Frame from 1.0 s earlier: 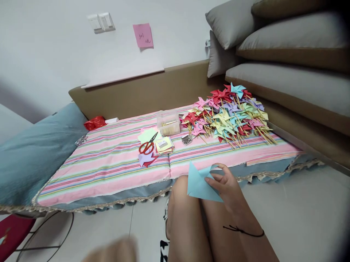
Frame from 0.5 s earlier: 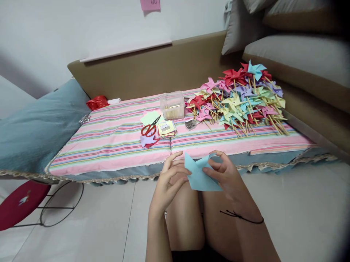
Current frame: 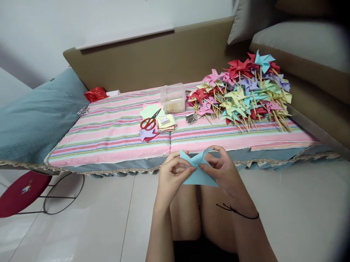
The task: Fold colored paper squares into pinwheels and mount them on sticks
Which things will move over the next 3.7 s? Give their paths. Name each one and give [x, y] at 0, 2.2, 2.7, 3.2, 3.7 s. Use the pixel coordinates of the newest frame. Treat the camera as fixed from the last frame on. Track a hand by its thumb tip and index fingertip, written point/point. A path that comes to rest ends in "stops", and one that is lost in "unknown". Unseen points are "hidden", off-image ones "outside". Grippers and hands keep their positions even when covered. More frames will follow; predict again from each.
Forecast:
light blue pinwheel paper: [197, 168] [193, 169] [189, 165] [183, 159] [183, 156]
left hand: [196, 169]/[192, 169] [192, 165]/[174, 155] [186, 161]/[168, 157] [180, 157]/[162, 159] [183, 158]/[166, 160]
right hand: [200, 165]/[208, 151] [195, 166]/[204, 152] [204, 155]/[201, 150] [193, 162]/[186, 160] [187, 161]/[189, 161]

